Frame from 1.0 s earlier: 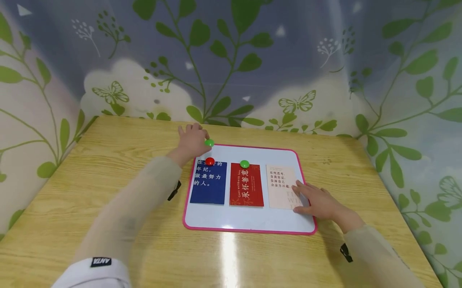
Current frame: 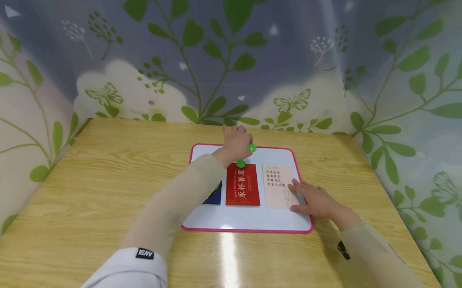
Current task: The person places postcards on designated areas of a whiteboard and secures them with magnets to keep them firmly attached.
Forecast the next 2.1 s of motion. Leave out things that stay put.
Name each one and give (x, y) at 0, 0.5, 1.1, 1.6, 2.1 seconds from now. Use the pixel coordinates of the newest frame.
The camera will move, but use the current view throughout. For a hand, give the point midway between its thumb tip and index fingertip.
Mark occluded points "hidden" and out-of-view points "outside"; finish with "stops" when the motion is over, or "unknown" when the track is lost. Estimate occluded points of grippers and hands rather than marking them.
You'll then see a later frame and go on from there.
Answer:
green round magnet: (252, 148) (269, 156) (276, 163) stops
left hand: (249, 148) (267, 155) (275, 161) stops

